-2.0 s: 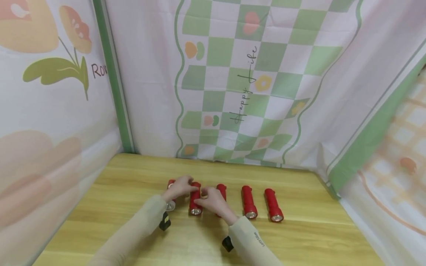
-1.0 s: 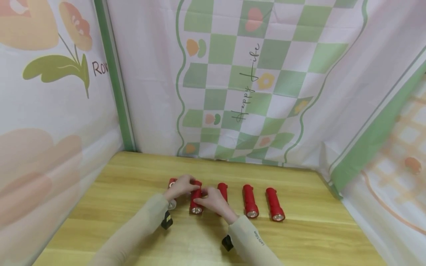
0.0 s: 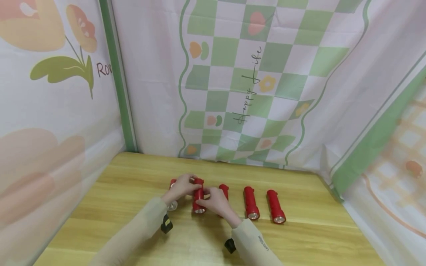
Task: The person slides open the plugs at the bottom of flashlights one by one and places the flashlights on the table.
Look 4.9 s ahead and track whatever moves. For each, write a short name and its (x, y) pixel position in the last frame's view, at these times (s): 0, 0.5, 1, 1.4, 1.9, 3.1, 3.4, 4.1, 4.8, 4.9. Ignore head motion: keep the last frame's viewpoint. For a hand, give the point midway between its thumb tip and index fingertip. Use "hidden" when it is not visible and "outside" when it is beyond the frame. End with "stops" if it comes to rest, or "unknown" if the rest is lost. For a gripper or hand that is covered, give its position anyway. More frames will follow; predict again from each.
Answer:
red flashlight: (198, 196) (201, 193) (204, 190) stops
left hand: (209, 184) (210, 181) (211, 177) stops
right hand: (207, 196) (211, 193) (213, 190) stops

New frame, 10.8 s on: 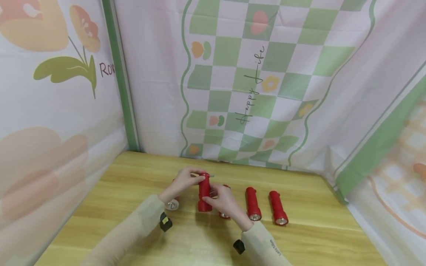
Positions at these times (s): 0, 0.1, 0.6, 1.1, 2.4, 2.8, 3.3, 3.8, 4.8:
left hand: (214, 176) (214, 175) (212, 177) (211, 179) (210, 180) (211, 181) stops
right hand: (212, 193) (212, 193) (210, 197) (209, 198) stops

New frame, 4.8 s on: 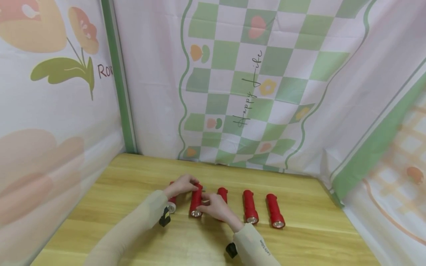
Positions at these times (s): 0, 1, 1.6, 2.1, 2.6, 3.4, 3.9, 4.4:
left hand: (207, 186) (211, 182) (219, 181) (223, 182) (228, 186) (231, 190) stops
right hand: (206, 203) (216, 197) (224, 195) (229, 194) (234, 196) (235, 201) (233, 202) (232, 203)

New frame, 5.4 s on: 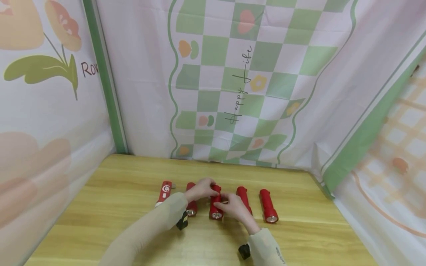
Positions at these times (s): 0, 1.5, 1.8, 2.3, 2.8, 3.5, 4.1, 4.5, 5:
left hand: (226, 192) (227, 183) (228, 181) (229, 180) (227, 181) stops
right hand: (224, 201) (228, 194) (229, 192) (229, 191) (228, 192) (229, 192) (229, 193) stops

